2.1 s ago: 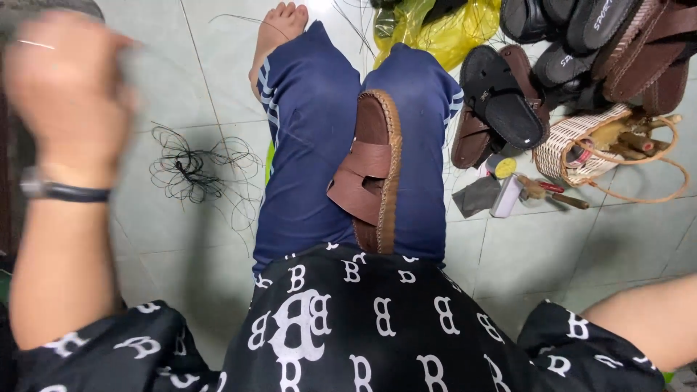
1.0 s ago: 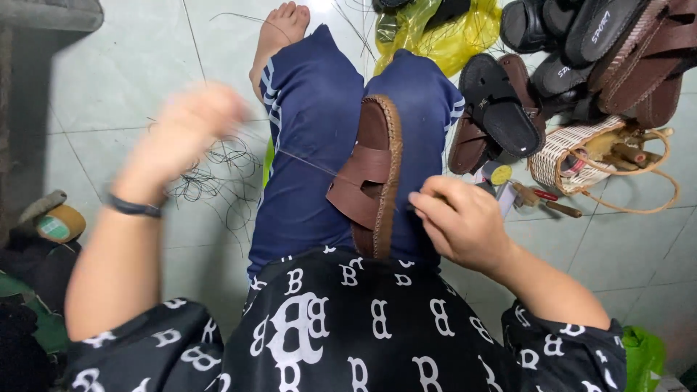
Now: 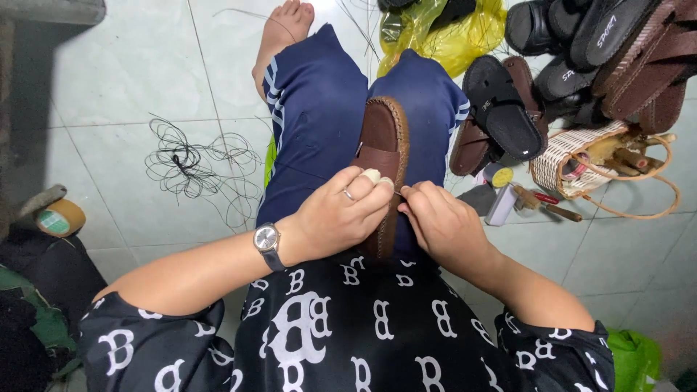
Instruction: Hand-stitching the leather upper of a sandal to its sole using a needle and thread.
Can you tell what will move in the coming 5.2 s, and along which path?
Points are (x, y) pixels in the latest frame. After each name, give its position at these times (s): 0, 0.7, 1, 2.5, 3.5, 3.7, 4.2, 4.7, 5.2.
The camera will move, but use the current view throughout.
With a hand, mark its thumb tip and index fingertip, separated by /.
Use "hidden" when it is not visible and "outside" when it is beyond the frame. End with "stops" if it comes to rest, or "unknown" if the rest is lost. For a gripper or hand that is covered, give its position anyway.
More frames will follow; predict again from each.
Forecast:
wooden-handled stitching awl: (403, 194) (420, 199) hidden (409, 205) hidden hidden (399, 190) hidden hidden
dark stitching thread: hidden (324, 169) (424, 197) (360, 149) hidden hidden (377, 187) (422, 195) (388, 187)
left hand: (391, 199)/(391, 192) (375, 206)/(377, 188) (374, 197)/(393, 190) (361, 135)/(367, 155) (387, 212)/(388, 165) (389, 196)/(386, 187) (369, 191)/(372, 181) (375, 195)/(393, 185) (357, 244)/(371, 185)
right hand: (400, 203)/(403, 194) (405, 205)/(401, 191) (490, 231)/(446, 198) (408, 185)/(390, 164) (405, 193)/(396, 178) (401, 196)/(400, 184) (405, 193)/(402, 186) (488, 226)/(452, 193) (383, 209)/(375, 202)

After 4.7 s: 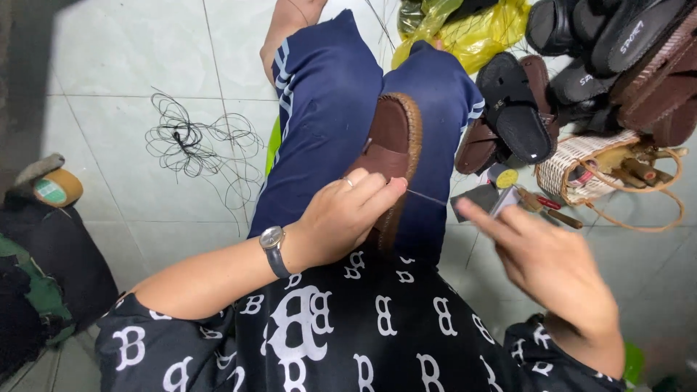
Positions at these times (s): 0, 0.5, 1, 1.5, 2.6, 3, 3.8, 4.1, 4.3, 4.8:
brown leather sandal: (390, 170) (382, 174) (376, 178) (375, 174) (384, 170) (386, 174) (386, 172) (385, 171) stops
wooden-handled stitching awl: hidden hidden hidden (413, 197) hidden hidden hidden (450, 203) (455, 205) (445, 206)
dark stitching thread: (427, 197) (393, 188) (353, 177) (372, 149) hidden hidden hidden hidden hidden (379, 189)
left hand: (380, 196)/(399, 186) (359, 244)/(377, 186) (236, 120)/(244, 80) (363, 126)/(370, 142) (391, 202)/(404, 139) (391, 200)/(386, 191) (383, 195)/(380, 183) (402, 213)/(406, 183) (406, 194)/(417, 182) (368, 214)/(364, 164)
right hand: (491, 234)/(458, 199) (387, 211)/(380, 202) (624, 201)/(629, 170) (423, 173)/(398, 154) (423, 192)/(408, 172) (416, 191)/(413, 175) (418, 190)/(415, 181) (441, 202)/(418, 181) (456, 207)/(422, 186) (415, 209)/(418, 194)

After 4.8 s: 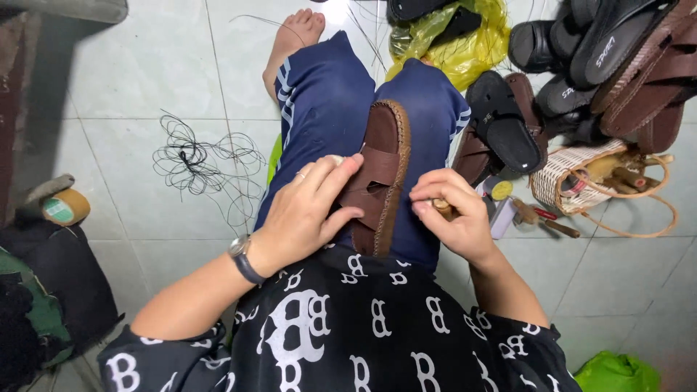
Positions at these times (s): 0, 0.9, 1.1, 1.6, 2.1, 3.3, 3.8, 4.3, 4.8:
wooden-handled stitching awl: (438, 204) (442, 213) (434, 201) (423, 212) hidden (415, 193) (433, 193) hidden hidden
dark stitching thread: (376, 189) (364, 180) (362, 183) (378, 190) (392, 196) (336, 137) (351, 156) (365, 174) (378, 190)
left hand: (365, 210)/(360, 162) (333, 179)/(314, 189) (341, 210)/(327, 173) (360, 217)/(358, 186) (163, 118)/(158, 102) (308, 63)/(308, 104) (391, 200)/(408, 155) (359, 201)/(355, 196) (372, 200)/(364, 186)
right hand: (410, 208)/(412, 193) (406, 225)/(429, 187) (407, 201)/(414, 186) (393, 211)/(394, 211) unknown

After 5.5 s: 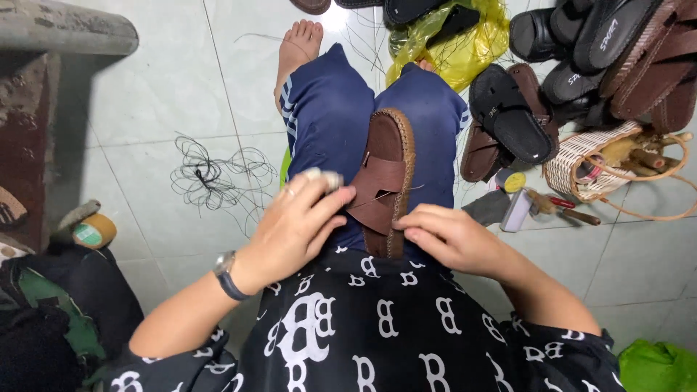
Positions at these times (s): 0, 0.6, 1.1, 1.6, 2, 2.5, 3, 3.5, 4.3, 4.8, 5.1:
wooden-handled stitching awl: hidden (433, 204) hidden hidden hidden hidden (458, 213) (422, 204) (446, 192) hidden hidden
dark stitching thread: (392, 193) (415, 191) (434, 190) (424, 197) (416, 202) (433, 199) (329, 127) hidden hidden hidden hidden
left hand: (347, 214)/(354, 190) (404, 179)/(391, 200) (415, 172)/(381, 190) (414, 161)/(392, 183) (403, 155)/(379, 189) (402, 170)/(368, 154) (245, 15)/(241, 40) (385, 168)/(378, 192) (395, 197)/(392, 156) (416, 193)/(410, 156) (380, 162)/(378, 153)
right hand: (413, 227)/(395, 225) (422, 196)/(417, 192) (513, 218)/(511, 216) (398, 227)/(397, 205) (375, 242)/(376, 208) (419, 229)/(415, 215) (437, 207)/(433, 200) (425, 177)/(399, 163) (435, 197)/(413, 177) (420, 190)/(412, 172) (417, 197)/(418, 179)

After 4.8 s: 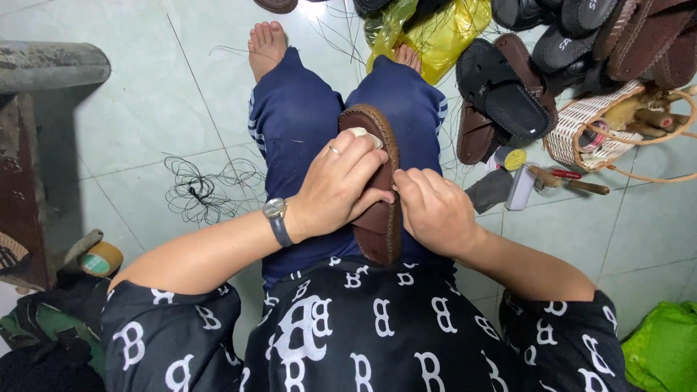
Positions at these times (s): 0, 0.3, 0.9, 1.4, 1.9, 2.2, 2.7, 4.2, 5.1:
wooden-handled stitching awl: hidden hidden hidden hidden (426, 243) (428, 218) hidden hidden hidden
left hand: (398, 200)/(387, 161) (355, 173)/(353, 163) (379, 155)/(386, 161) (351, 189)/(366, 171) (363, 151)/(363, 155) (359, 158)/(360, 161) (234, 61)/(242, 60) (398, 211)/(386, 171) (376, 169)/(375, 161)
right hand: (405, 193)/(395, 176) (403, 200)/(402, 182) (407, 201)/(404, 177) (409, 207)/(400, 189) (408, 235)/(391, 235) (408, 215)/(403, 208) (541, 198)/(535, 189) (405, 195)/(400, 182) (407, 197)/(407, 178)

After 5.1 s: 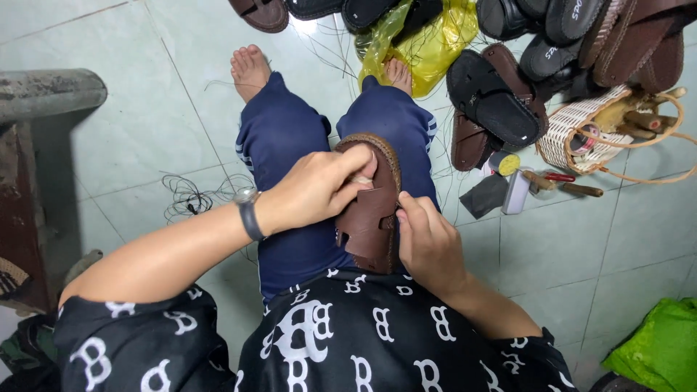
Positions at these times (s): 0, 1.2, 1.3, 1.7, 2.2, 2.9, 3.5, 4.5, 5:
brown leather sandal: (369, 204) (356, 217) (356, 217) (356, 214) (362, 214) (362, 207) (362, 203) (359, 214) (357, 220)
wooden-handled stitching awl: hidden (572, 228) (521, 223) (475, 215) (428, 206) (418, 207) (411, 207) (433, 239) (425, 223)
dark stitching thread: hidden (284, 169) (325, 185) (315, 227) hidden hidden hidden hidden (391, 214)
left hand: (369, 189)/(367, 182) (188, 122)/(201, 92) (288, 145)/(292, 139) (333, 167)/(341, 194) (378, 229)/(367, 189) (352, 205)/(350, 181) (363, 178)/(358, 181) (343, 181)/(351, 179) (333, 174)/(351, 169)
right hand: (401, 213)/(400, 195) (650, 210)/(616, 225) (509, 212)/(491, 196) (399, 212)/(378, 194) (417, 215)/(391, 199) (394, 213)/(390, 200) (397, 213)/(392, 194) (405, 237)/(405, 241) (406, 222)/(402, 204)

